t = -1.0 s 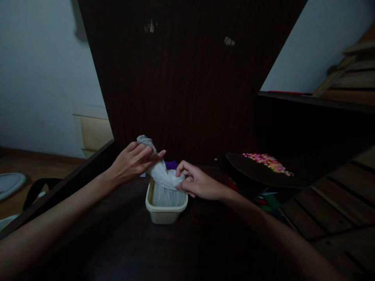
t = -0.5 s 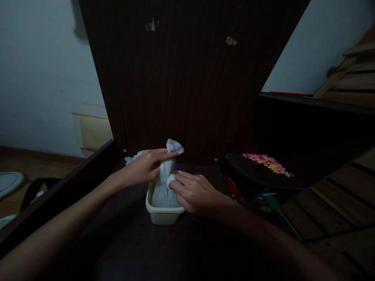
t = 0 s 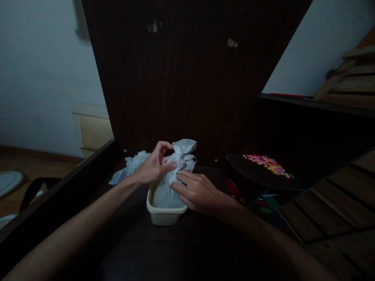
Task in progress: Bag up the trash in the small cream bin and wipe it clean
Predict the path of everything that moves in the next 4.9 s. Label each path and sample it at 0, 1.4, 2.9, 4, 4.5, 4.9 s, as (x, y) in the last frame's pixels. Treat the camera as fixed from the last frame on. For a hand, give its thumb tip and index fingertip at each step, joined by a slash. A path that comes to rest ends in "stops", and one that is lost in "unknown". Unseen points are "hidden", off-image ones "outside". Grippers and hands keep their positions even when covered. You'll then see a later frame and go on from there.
left hand: (179, 166)/(172, 151) (182, 175)/(182, 175) (175, 175)/(177, 174) (173, 166)/(172, 155) (176, 167)/(165, 155) (176, 171)/(167, 157)
right hand: (178, 190)/(175, 190) (183, 170)/(180, 164) (182, 172)/(181, 163) (181, 173)/(184, 163) (182, 169)/(186, 160) (184, 167)/(185, 159)

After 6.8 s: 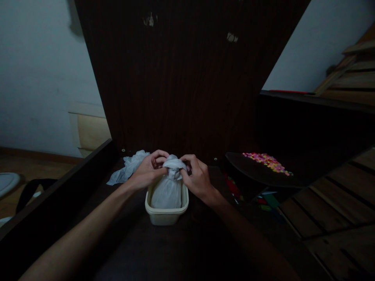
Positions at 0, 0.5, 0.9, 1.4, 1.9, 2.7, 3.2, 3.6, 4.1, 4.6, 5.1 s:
left hand: (173, 171)/(171, 160) (174, 174)/(174, 161) (171, 170)/(171, 157) (169, 171)/(175, 154) (173, 167)/(177, 158) (173, 165)/(174, 162) (165, 161)/(166, 158) (175, 167)/(176, 163) (173, 172)/(174, 154) (171, 179)/(177, 155) (176, 179)/(178, 153)
right hand: (184, 168)/(179, 163) (185, 168)/(179, 162) (183, 168)/(179, 162) (181, 164)/(183, 157) (171, 178)/(170, 156) (182, 167)/(177, 170) (181, 173)/(169, 175) (180, 159)/(175, 162) (171, 174)/(164, 154) (174, 168)/(171, 162) (173, 155)/(174, 159)

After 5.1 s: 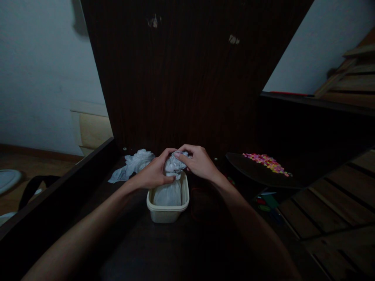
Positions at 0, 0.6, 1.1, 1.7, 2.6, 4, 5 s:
filled white plastic trash bag: (169, 190) (169, 190) (169, 190) (171, 189) (175, 187) (174, 182) (197, 156)
left hand: (177, 178)/(180, 153) (179, 177)/(179, 151) (180, 173)/(181, 168) (173, 182)/(179, 177) (169, 188)/(174, 183) (162, 134)/(169, 134) (152, 177)/(160, 170)
right hand: (175, 154)/(175, 157) (176, 167)/(172, 158) (181, 157)/(176, 155) (190, 146)/(186, 145) (195, 145)/(192, 143) (181, 148)/(182, 147) (205, 136)/(206, 139)

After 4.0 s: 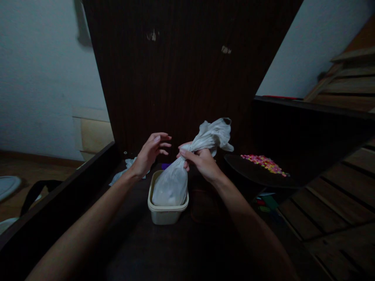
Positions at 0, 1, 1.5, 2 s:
filled white plastic trash bag: (173, 182) (195, 158) (196, 171) (194, 170)
left hand: (161, 137)/(168, 137) (153, 179)/(160, 173) (150, 181)/(159, 176) (145, 198)/(156, 172)
right hand: (179, 150)/(180, 149) (203, 138)/(204, 141) (205, 158)/(209, 166) (190, 170)/(199, 162)

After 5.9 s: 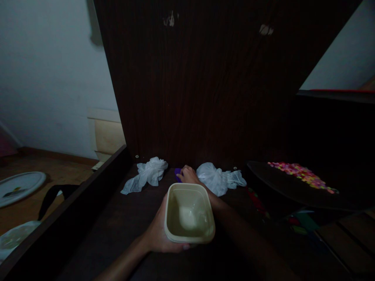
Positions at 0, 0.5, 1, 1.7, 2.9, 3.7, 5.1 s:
small cream bin: (189, 214) (189, 214) (189, 214) (189, 214) (186, 202) (179, 206) (186, 209)
purple cloth: hidden hidden (179, 172) (185, 159) (230, 169) (198, 223) (185, 229)
left hand: (189, 252)/(177, 189) (190, 251)/(178, 188) (189, 252)/(178, 189) (190, 253)/(179, 188) (180, 223)/(173, 182) (181, 225)/(173, 185) (181, 227)/(175, 189)

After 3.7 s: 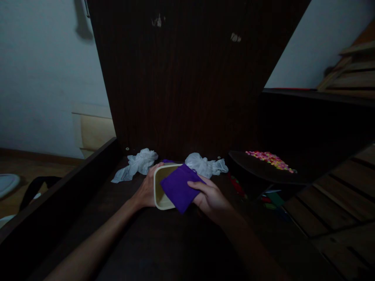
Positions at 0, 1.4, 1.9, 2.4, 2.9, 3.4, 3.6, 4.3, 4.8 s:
small cream bin: (168, 187) (174, 189) (174, 189) (173, 189) (173, 190) (174, 193) (174, 195) stops
purple cloth: (181, 187) (172, 201) (173, 199) (170, 201) (170, 200) (173, 200) (177, 199) (176, 195) (175, 195)
left hand: (169, 205)/(162, 168) (170, 206)/(163, 170) (170, 207)/(163, 170) (170, 209)/(163, 170) (169, 210)/(164, 170) (169, 212)/(166, 172) (170, 212)/(166, 175) (170, 215)/(164, 176) (169, 217)/(164, 176)
right hand: (188, 182)/(183, 173) (167, 212)/(167, 202) (164, 227)/(167, 207) (159, 225)/(162, 207) (159, 220)/(160, 203) (156, 233)/(161, 201) (147, 246)/(158, 201) (149, 252)/(155, 204) (144, 245)/(152, 210)

